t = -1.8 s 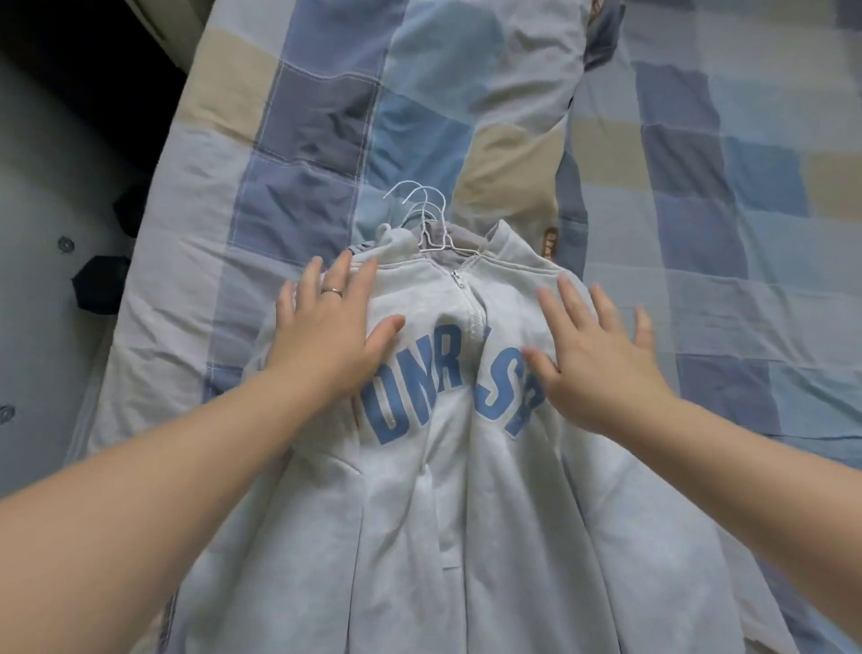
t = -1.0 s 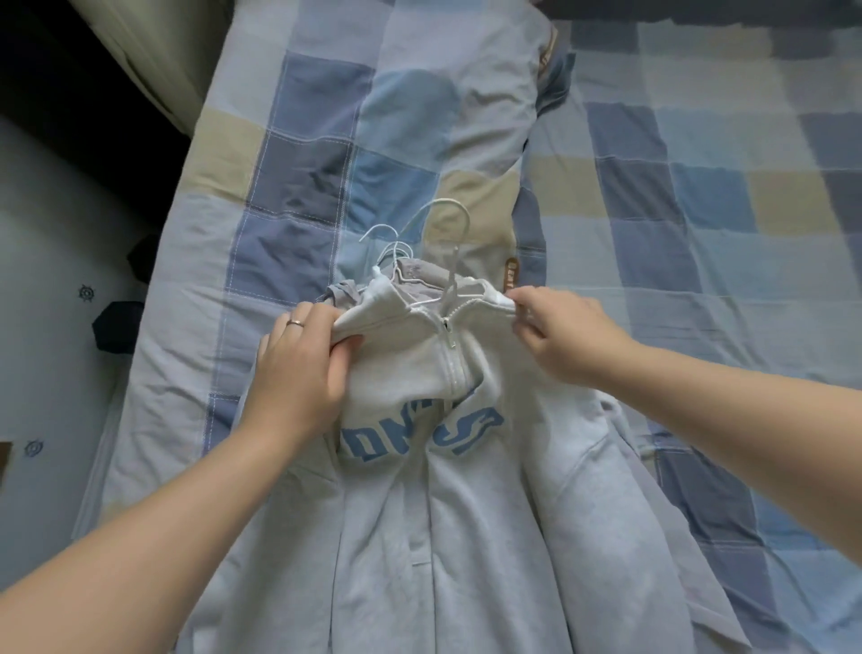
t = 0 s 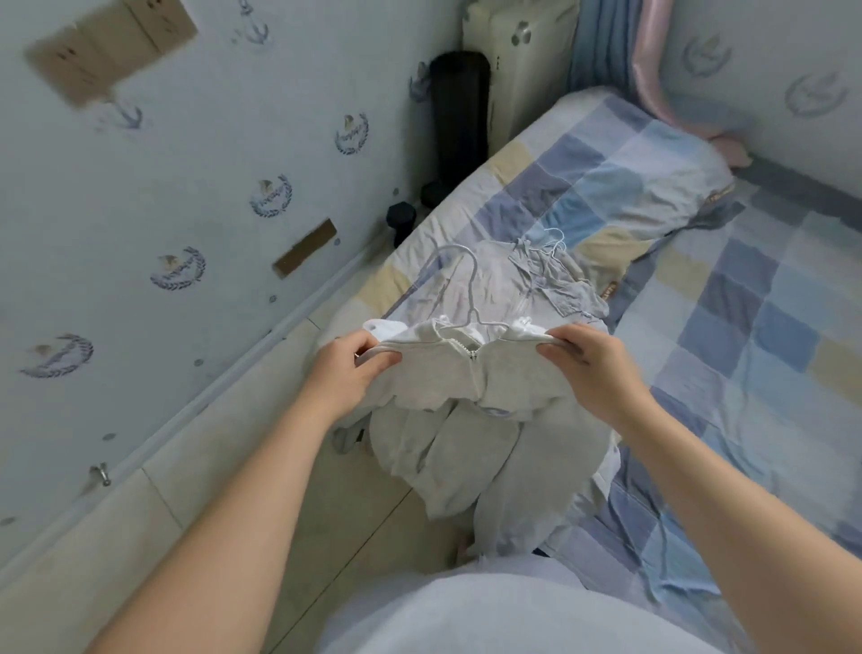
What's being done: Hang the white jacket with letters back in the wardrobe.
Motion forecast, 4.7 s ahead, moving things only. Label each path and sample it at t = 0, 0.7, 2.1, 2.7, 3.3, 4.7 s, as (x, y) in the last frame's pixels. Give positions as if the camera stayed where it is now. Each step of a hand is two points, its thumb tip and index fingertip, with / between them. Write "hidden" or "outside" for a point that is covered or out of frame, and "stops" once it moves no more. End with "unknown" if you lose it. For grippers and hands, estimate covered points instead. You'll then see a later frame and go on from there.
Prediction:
white jacket with blue letters on a hanger: (471, 425) outside hidden hidden hidden hidden
left hand: (396, 351)/(373, 367) outside unknown
right hand: (541, 348)/(542, 350) outside unknown

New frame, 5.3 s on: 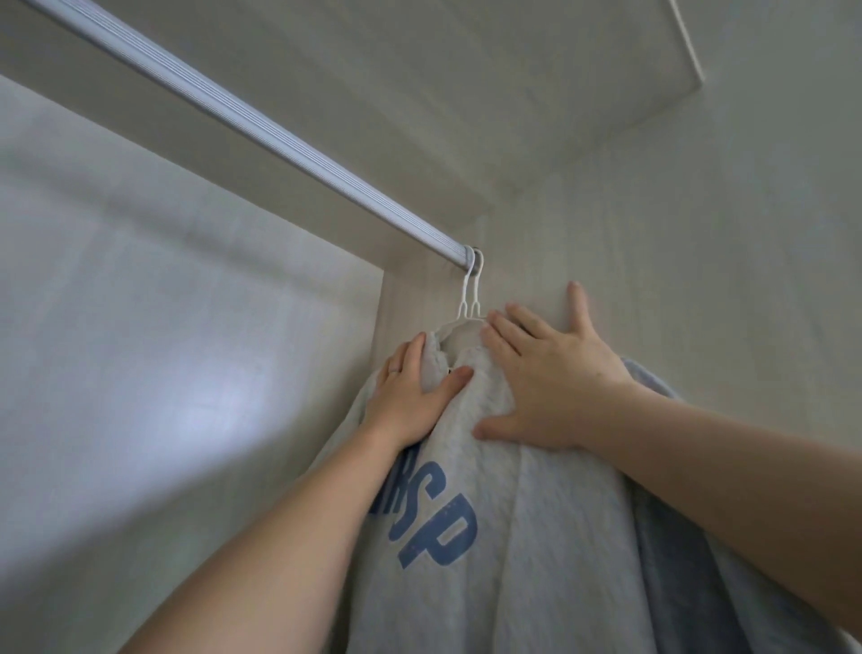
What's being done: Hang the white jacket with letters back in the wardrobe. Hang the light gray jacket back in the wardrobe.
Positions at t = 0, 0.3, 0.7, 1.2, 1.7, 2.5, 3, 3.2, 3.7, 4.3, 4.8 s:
white jacket with blue letters on a hanger: (465, 553) (463, 598) outside stops
left hand: (468, 365)/(420, 331) (475, 396)/(426, 337) outside/(740, 629) unknown
right hand: (467, 419)/(480, 312) (503, 440)/(518, 338) outside unknown

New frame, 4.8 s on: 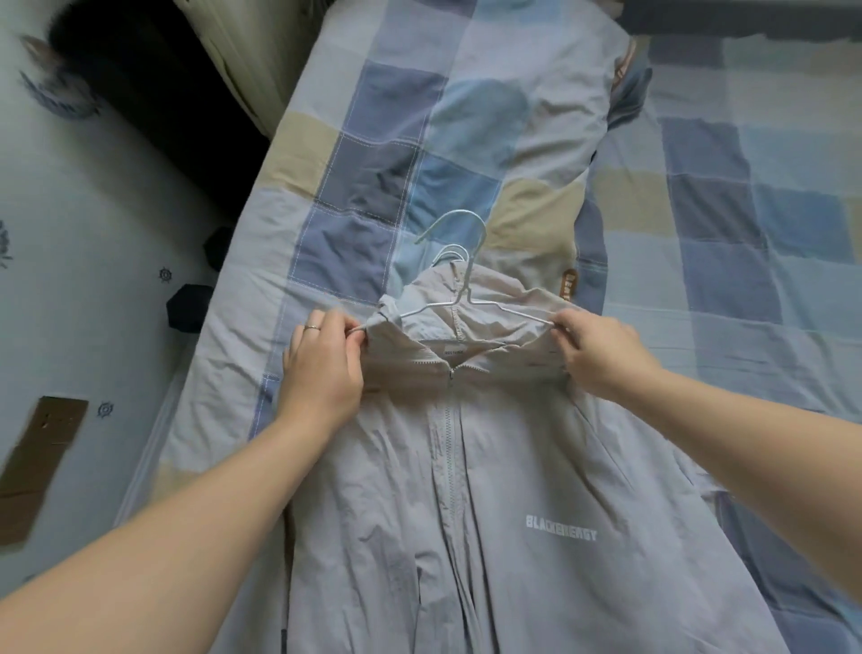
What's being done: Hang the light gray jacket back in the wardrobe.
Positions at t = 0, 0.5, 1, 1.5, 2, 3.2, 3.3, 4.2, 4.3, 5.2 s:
light gray zip jacket on a hanger: (458, 519) outside hidden hidden hidden hidden hidden hidden hidden hidden
left hand: (351, 333)/(351, 338) outside unknown
right hand: (556, 328)/(552, 332) outside unknown

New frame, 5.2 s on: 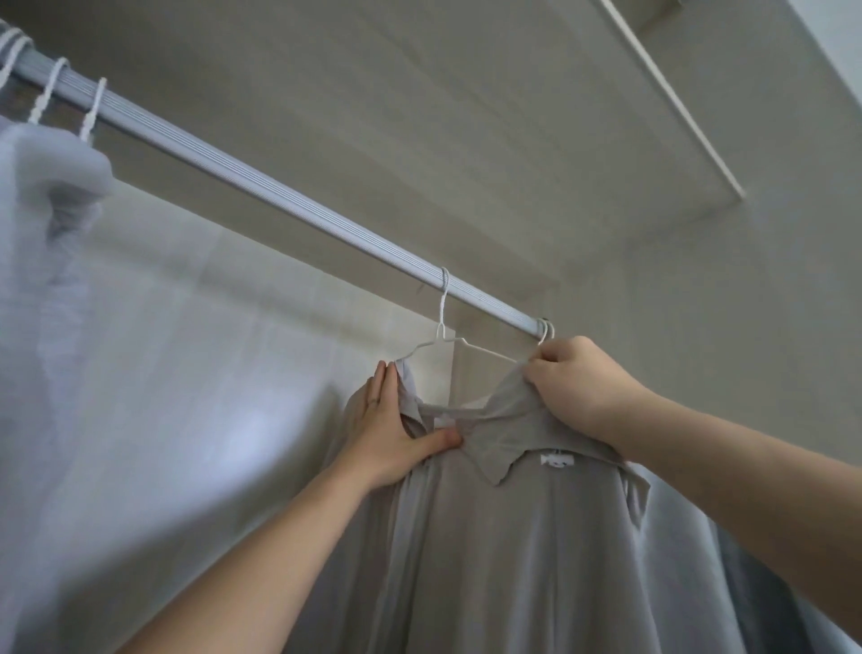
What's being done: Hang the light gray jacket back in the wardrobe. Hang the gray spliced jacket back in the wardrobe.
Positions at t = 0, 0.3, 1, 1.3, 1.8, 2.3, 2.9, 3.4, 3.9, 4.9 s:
light gray zip jacket on a hanger: (471, 560) (500, 564) (577, 582) (577, 606) outside outside hidden hidden hidden hidden
left hand: (457, 432)/(387, 358) (487, 441)/(417, 356) (561, 458)/(497, 392) (562, 458)/(496, 396) (705, 585)/(619, 470) unknown
right hand: (532, 362)/(529, 382) (511, 415)/(516, 358) (591, 488)/(598, 384) (600, 484)/(604, 385) outside/(861, 533) unknown

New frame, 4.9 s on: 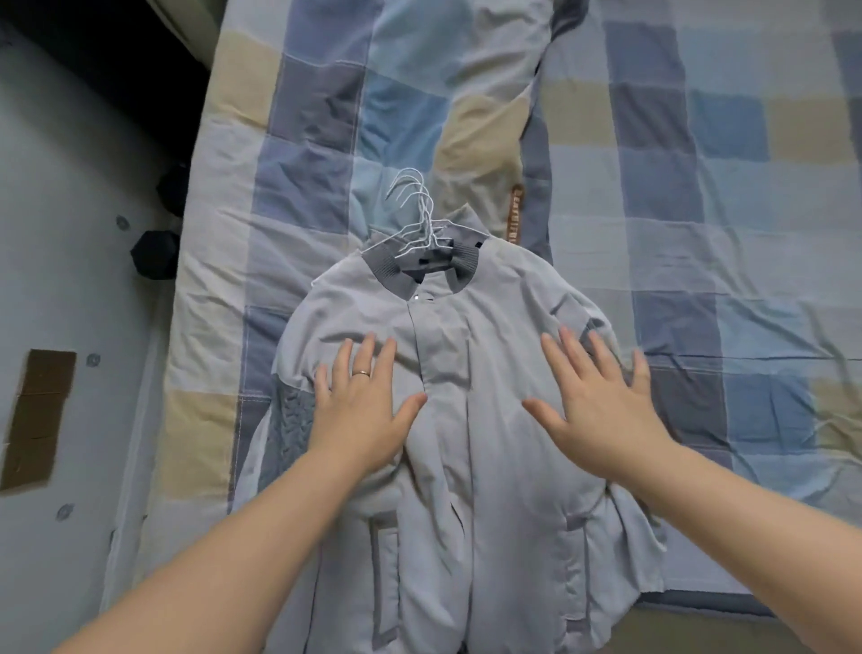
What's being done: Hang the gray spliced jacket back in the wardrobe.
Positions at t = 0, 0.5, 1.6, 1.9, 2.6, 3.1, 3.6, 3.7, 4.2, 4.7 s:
gray spliced jacket with knit panels on a hanger: (451, 458) (440, 436) (558, 578) outside hidden hidden hidden hidden hidden hidden
left hand: (419, 387)/(389, 335) (376, 278)/(358, 248) (422, 472)/(388, 502) outside unknown
right hand: (528, 391)/(549, 330) (472, 280)/(494, 243) (811, 337)/(802, 353) outside unknown

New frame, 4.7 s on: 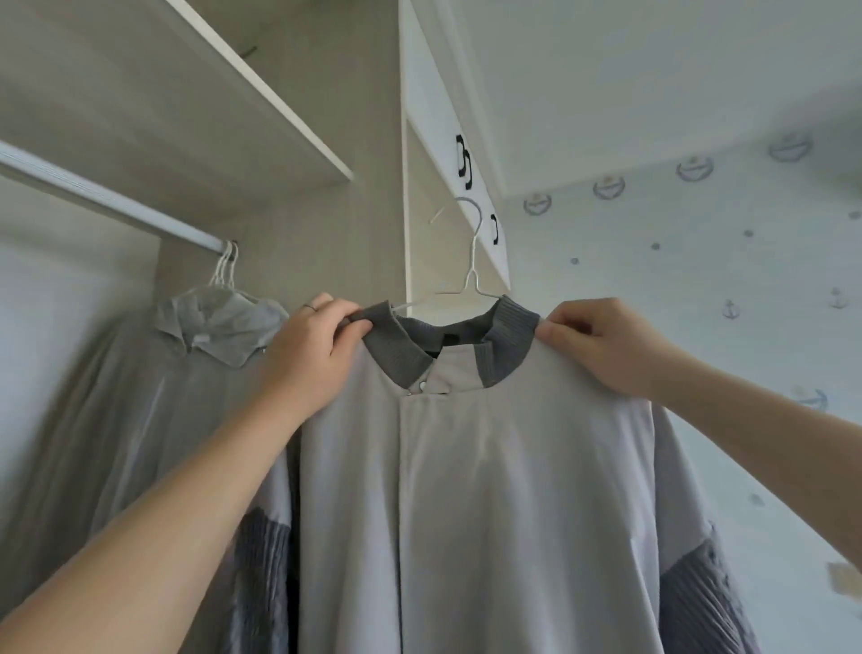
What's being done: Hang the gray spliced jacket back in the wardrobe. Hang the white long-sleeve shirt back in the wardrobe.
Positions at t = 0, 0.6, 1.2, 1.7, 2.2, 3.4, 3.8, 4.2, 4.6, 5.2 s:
gray spliced jacket with knit panels on a hanger: (471, 539) (239, 437) (112, 413) (120, 420) (161, 421) (216, 475) (148, 533) (148, 533) (148, 533) hidden
left hand: (359, 321)/(359, 321) (130, 250)/(123, 250) (83, 274)/(19, 251) (80, 302)/(25, 274) (126, 319)/(88, 289) (204, 344)/(169, 320) (300, 432)/(286, 386) (464, 624)/(443, 547) outside outside
right hand: (539, 325)/(545, 348) (280, 262)/(291, 289) (123, 248)/(141, 272) (113, 273)/(135, 285) (133, 337)/(142, 264) (237, 378)/(252, 324) (334, 465)/(341, 415) (518, 635)/(512, 563) outside outside

